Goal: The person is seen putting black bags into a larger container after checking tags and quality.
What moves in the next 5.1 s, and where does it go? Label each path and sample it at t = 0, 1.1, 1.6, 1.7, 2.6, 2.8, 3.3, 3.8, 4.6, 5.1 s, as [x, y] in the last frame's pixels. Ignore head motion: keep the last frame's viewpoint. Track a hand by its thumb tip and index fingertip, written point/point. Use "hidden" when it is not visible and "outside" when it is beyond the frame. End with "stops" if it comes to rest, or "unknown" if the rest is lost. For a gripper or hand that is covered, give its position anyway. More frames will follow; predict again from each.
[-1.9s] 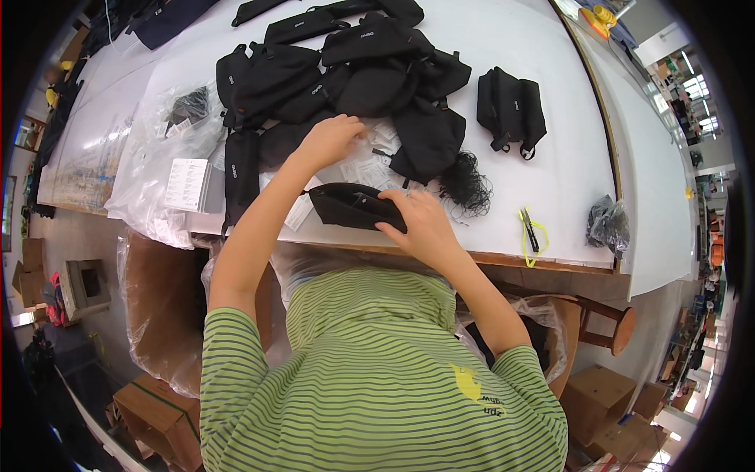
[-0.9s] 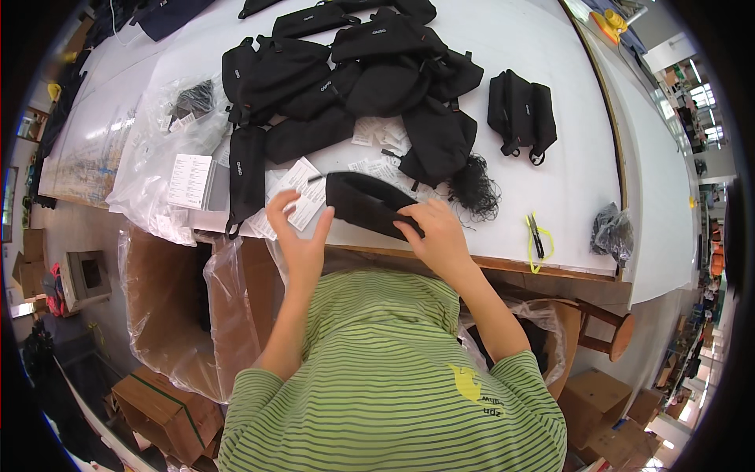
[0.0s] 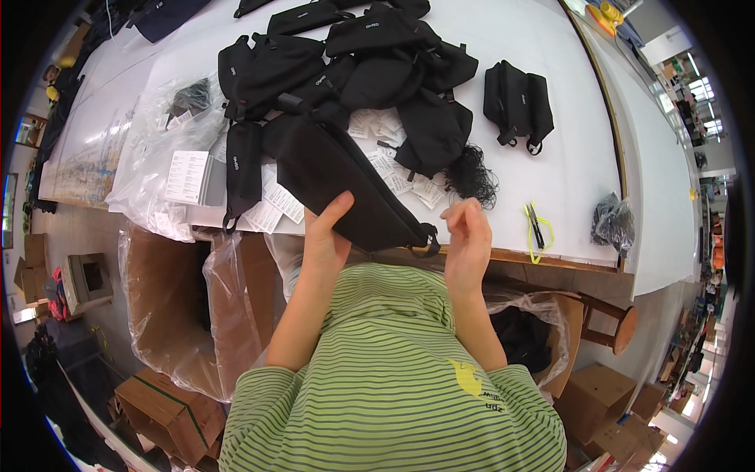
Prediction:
black zippered pouch: [344, 183] [343, 188] [362, 203] [364, 202] [333, 179] [347, 175] [360, 176] [376, 189] [363, 221] [368, 214]
left hand: [344, 194]/[330, 168] [331, 164]/[345, 173] [360, 188]/[364, 177] [358, 188]/[366, 183] [314, 170]/[332, 165] [317, 177]/[340, 163] [337, 201]/[325, 172] [282, 188]/[274, 171] [321, 171]/[289, 141] [304, 188]/[303, 159]
right hand: [470, 208]/[453, 220] [382, 267]/[386, 256] [390, 240]/[393, 229] [392, 233]/[395, 222] [434, 216]/[435, 202] [374, 251]/[363, 224] [394, 223]/[394, 204] [416, 226]/[412, 214] [403, 258]/[395, 248] [413, 238]/[416, 217]

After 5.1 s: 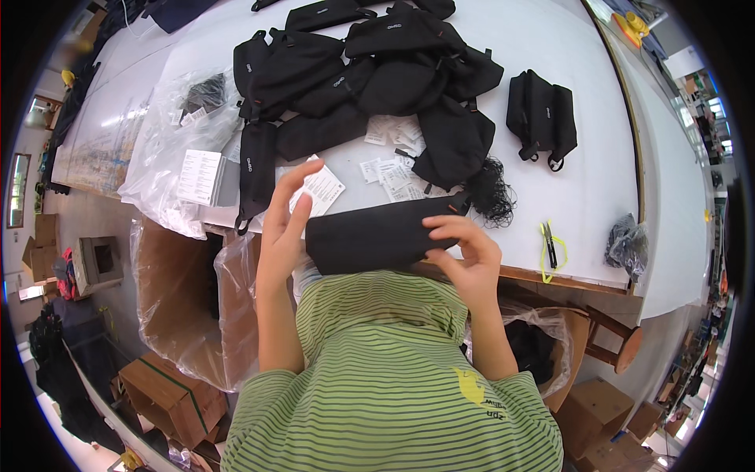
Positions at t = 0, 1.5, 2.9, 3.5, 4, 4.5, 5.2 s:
black zippered pouch: [380, 236] [460, 190] [573, 125] stops
black and white hang tag: [319, 185] [319, 185] [304, 177] [387, 237] [356, 228] [351, 225] [392, 246]
thin black tag string: hidden hidden hidden hidden [487, 235] [510, 202] [415, 219]
left hand: [317, 200]/[317, 168] [357, 206]/[386, 203] [289, 200]/[293, 186] [369, 234]/[377, 202] [354, 217]/[363, 210] [343, 213]/[353, 205] [400, 246]/[398, 216]
right hand: [425, 256]/[429, 236] [455, 246]/[465, 178] [456, 227]/[454, 232] [391, 239]/[390, 235] [480, 243]/[487, 243] [531, 196]/[533, 195] [414, 228]/[424, 209]

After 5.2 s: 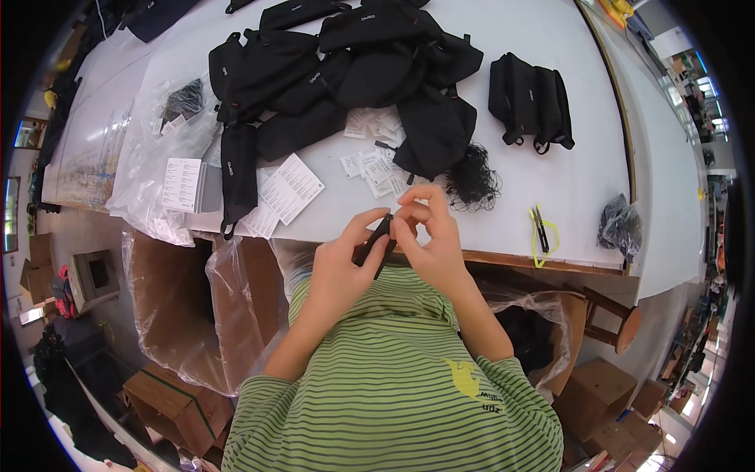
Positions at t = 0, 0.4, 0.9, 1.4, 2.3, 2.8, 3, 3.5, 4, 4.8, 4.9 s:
black zippered pouch: [269, 68] [269, 68] [269, 68] [269, 68] [269, 68] [269, 68] [269, 68] [269, 68] [269, 68] [297, 136] [311, 160]
black and white hang tag: [376, 241] [377, 240] [380, 244] [384, 241] [387, 246] [385, 248] [385, 248] [382, 263] [412, 222] [364, 230] [358, 227]
thin black tag string: [398, 212] [397, 214] [401, 214] [404, 215] [409, 222] [404, 226] [401, 228] [396, 232] [435, 189] [376, 210] [373, 205]
left hand: [384, 241]/[381, 210] [387, 242]/[386, 210] [386, 246]/[390, 214] [392, 244]/[394, 213] [396, 249]/[399, 219] [398, 250]/[397, 218] [397, 250]/[397, 219] [382, 240]/[387, 226] [312, 156]/[297, 142] [334, 182]/[333, 165] [341, 205]/[340, 184]
right hand: [397, 221]/[406, 202] [397, 228]/[401, 208] [395, 228]/[397, 215] [402, 227]/[405, 207] [408, 232]/[412, 212] [405, 232]/[403, 217] [404, 231]/[403, 216] [398, 234]/[398, 237] [439, 196]/[437, 203] [379, 217]/[377, 214] [372, 217]/[370, 214]

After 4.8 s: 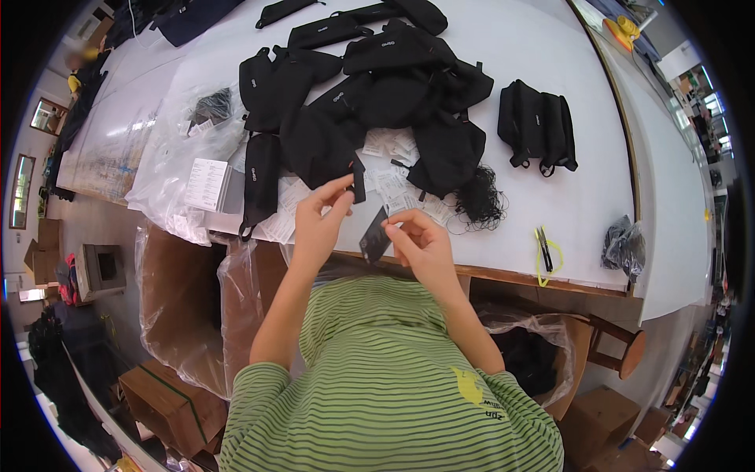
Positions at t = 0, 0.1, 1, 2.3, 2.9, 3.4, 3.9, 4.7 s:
black zippered pouch: [320, 147] [333, 170] [329, 189] [334, 198] [336, 196] [378, 207] [378, 213] [366, 212]
black and white hang tag: [376, 237] [371, 234] hidden [386, 232] [386, 235] [440, 212] [455, 224] hidden
thin black tag string: [388, 221] [386, 216] hidden [386, 243] [383, 250] [448, 229] hidden hidden
left hand: [351, 193]/[351, 177] [356, 214]/[357, 195] [358, 250]/[357, 237] [378, 253]/[374, 246] [381, 253]/[371, 238] [350, 190]/[361, 179] [360, 237]/[376, 220] [372, 249]/[394, 225]
right hand: [391, 227]/[389, 224] [385, 227]/[383, 224] [365, 251]/[362, 245] [400, 240]/[397, 236] [394, 250]/[394, 246] [464, 227]/[460, 226] [440, 219]/[447, 212] [423, 223]/[414, 216]

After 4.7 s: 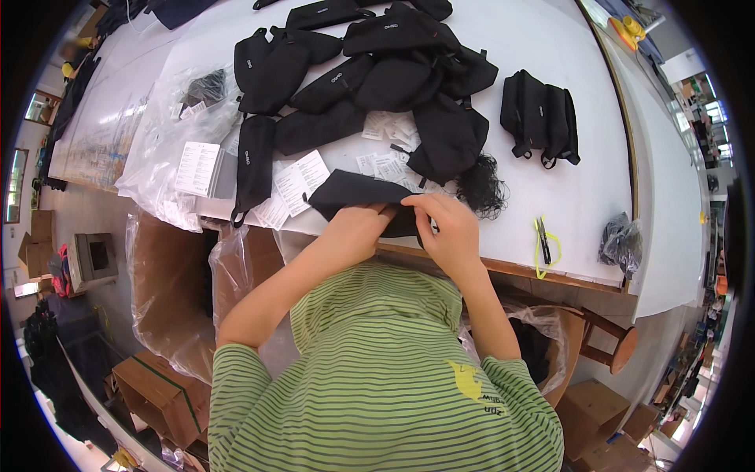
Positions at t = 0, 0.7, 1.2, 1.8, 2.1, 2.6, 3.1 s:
black zippered pouch: [366, 198] [381, 217] [384, 221] [394, 235] [394, 238] [392, 288] [382, 209]
black and white hang tag: hidden hidden hidden hidden hidden [432, 256] [464, 255]
left hand: [369, 236]/[392, 212] [369, 245]/[377, 234] [370, 243]/[381, 230] [374, 245]/[387, 229] [376, 250]/[387, 234] [365, 299]/[370, 286] [369, 226]/[370, 215]
right hand: [423, 211]/[414, 203] [401, 235]/[402, 227] [403, 234]/[403, 227] [406, 242]/[407, 236] [406, 245]/[403, 233] [429, 307]/[423, 263] [443, 268]/[458, 240]

